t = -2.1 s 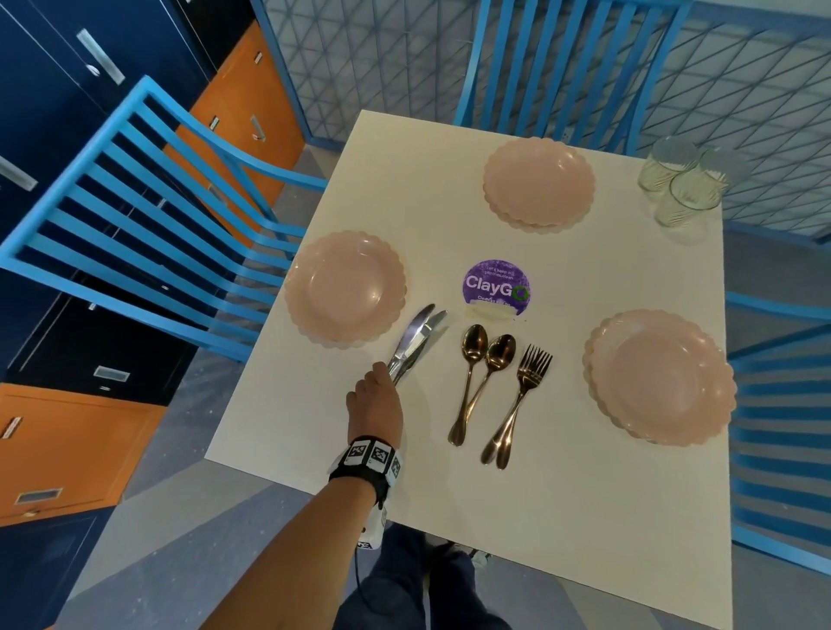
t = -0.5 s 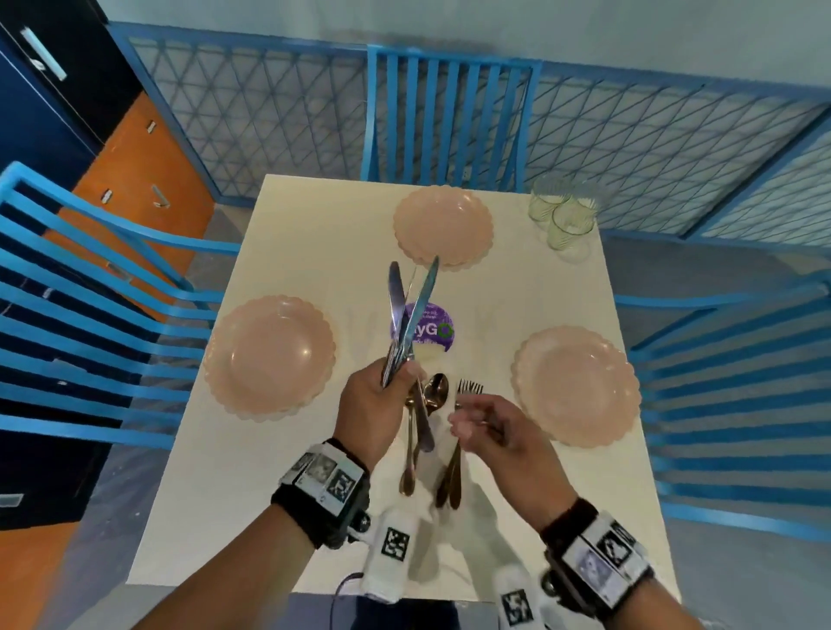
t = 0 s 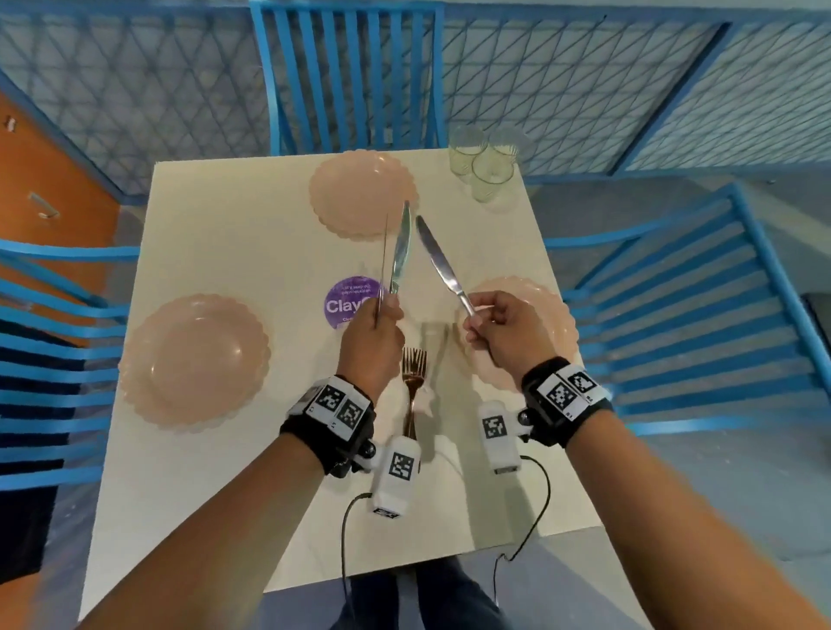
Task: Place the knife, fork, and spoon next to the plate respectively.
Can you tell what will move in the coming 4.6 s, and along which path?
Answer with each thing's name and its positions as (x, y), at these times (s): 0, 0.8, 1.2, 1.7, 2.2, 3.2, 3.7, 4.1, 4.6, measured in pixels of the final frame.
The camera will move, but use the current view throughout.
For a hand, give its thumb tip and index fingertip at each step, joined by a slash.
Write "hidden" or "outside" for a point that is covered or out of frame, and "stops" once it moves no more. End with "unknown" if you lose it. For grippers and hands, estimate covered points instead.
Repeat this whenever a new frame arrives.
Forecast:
silver table knife: (449, 275) (500, 267) (501, 266) (498, 273) stops
silver table knife: (396, 270) (444, 281) (453, 285) (452, 289) (441, 285) (291, 225) (275, 163) hidden hidden
silver table knife: (382, 273) (431, 280) (441, 285) (441, 289) (414, 280) (203, 195) (221, 191) (224, 183) (227, 196)
left hand: (390, 297)/(401, 318) (431, 299)/(438, 319) (439, 307)/(448, 326) (440, 312)/(449, 331) (414, 304)/(425, 315) (208, 218)/(223, 231) (219, 209)/(237, 216) (225, 199)/(240, 210) (227, 210)/(243, 223)
right hand: (482, 318)/(470, 304) (523, 268)/(510, 264) (526, 267)/(510, 266) (524, 273)/(508, 269) (533, 231)/(529, 225) (283, 225)/(289, 233) (287, 184)/(291, 166) (287, 182)/(287, 177) (287, 179)/(289, 177)

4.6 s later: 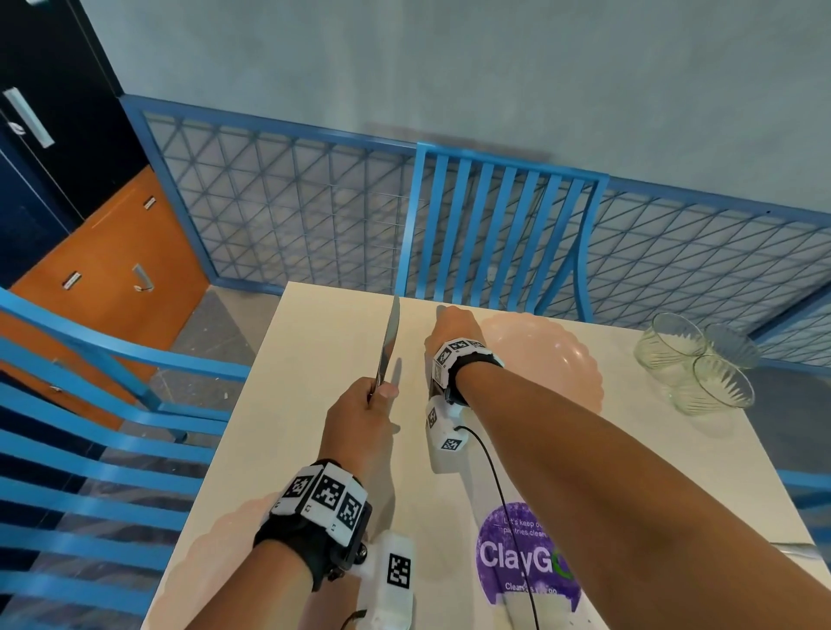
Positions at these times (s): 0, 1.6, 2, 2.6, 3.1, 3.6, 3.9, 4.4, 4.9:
silver table knife: (384, 360) hidden hidden hidden hidden hidden outside stops

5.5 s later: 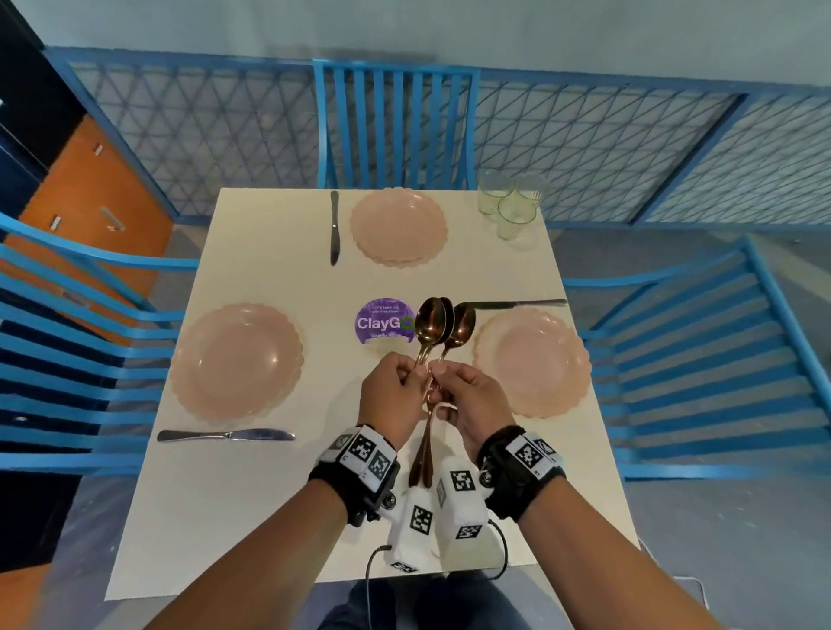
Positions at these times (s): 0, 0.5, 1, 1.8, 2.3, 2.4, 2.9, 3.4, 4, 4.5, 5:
copper spoon: (440, 360) (517, 273) (508, 290) (514, 294) stops
copper spoon: (425, 355) (434, 289) (439, 304) (436, 302) (443, 323) (402, 351) (319, 229) stops
copper spoon: (421, 353) (429, 291) (433, 306) (431, 303) (400, 315) (383, 312) (274, 220) (266, 234) (264, 240) (264, 244) (265, 247)
left hand: (416, 367)/(418, 373) (428, 300)/(430, 304) (433, 312)/(431, 316) (429, 308)/(429, 312) (397, 325)/(401, 329) (374, 319)/(379, 325) (275, 227)/(279, 228) (263, 241)/(268, 244) (260, 246)/(265, 247) (261, 252)/(263, 252) (262, 254)/(265, 255)
right hand: (435, 371)/(430, 372) (527, 275)/(522, 278) (515, 287)/(511, 287) (521, 285)/(518, 281) (433, 360)/(425, 359) (414, 348)/(407, 350) (323, 231)/(322, 234) (320, 218)/(326, 214) (327, 213)/(330, 200) stops

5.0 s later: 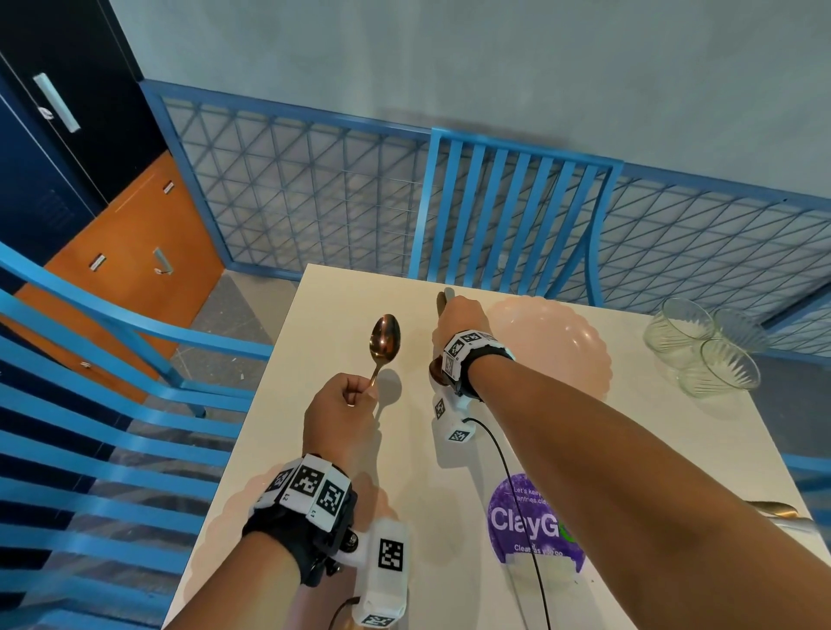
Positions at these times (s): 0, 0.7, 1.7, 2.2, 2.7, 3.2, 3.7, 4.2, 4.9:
copper spoon: (373, 377) (369, 381) (367, 382) (339, 448) hidden hidden hidden hidden hidden
left hand: (367, 387)/(371, 390) (364, 393)/(370, 395) (363, 395)/(369, 396) (332, 473)/(339, 471) unknown
right hand: (447, 327)/(453, 300) (447, 322)/(449, 299) (446, 323)/(452, 297) (537, 323)/(539, 339) unknown

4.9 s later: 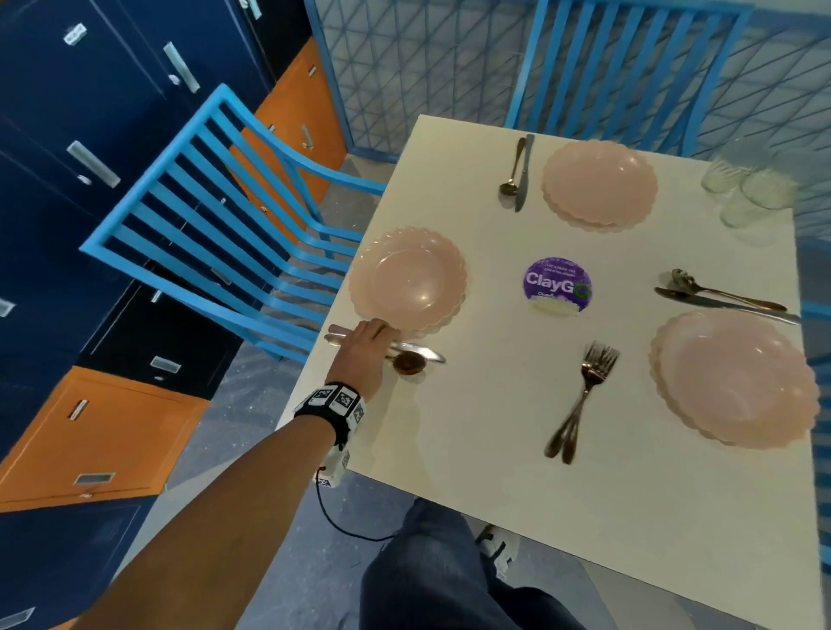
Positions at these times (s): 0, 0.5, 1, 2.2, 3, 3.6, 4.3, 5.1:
copper fork: (580, 400) hidden hidden (729, 471) (737, 464) (792, 461) hidden hidden
copper fork: (580, 403) hidden hidden (610, 394) (617, 398) (645, 379) (704, 194) (666, 195)
copper fork: (579, 400) hidden hidden (545, 375) (537, 372) (563, 354) (558, 232) (551, 250)

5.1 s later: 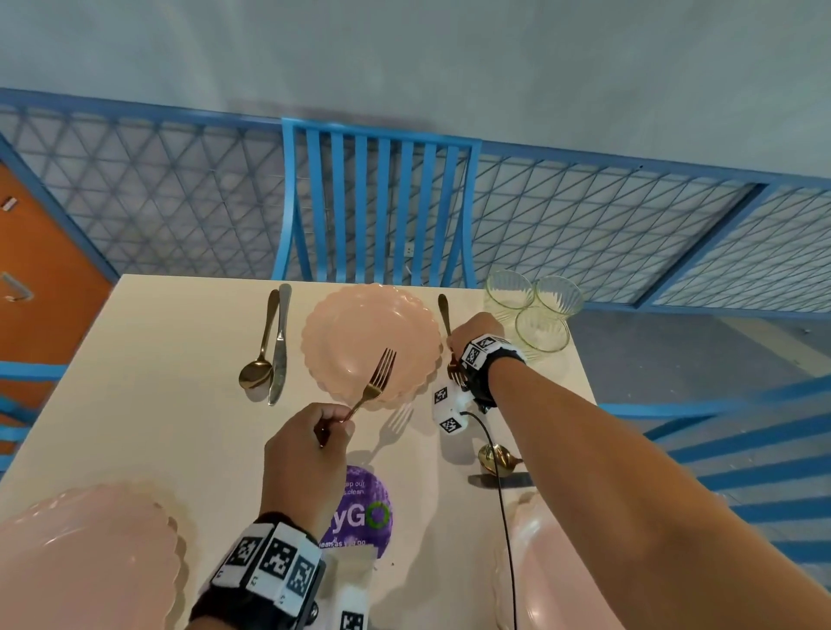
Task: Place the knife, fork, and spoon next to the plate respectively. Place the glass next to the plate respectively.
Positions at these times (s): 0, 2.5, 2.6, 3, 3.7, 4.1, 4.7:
copper fork: (355, 408) (158, 451) (139, 457) (126, 464) stops
ribbed clear drinking glass: (506, 296) (506, 296) (506, 296) (506, 296) (504, 296) (502, 298) (312, 413)
ribbed clear drinking glass: (539, 334) (539, 334) (539, 334) (539, 334) (537, 331) (539, 334) (510, 412)
left hand: (344, 420)/(351, 416) (115, 461)/(131, 460) (112, 446)/(136, 433) (400, 334)/(396, 310) (514, 323)/(492, 281) (521, 323)/(495, 286) (346, 457)/(303, 397)

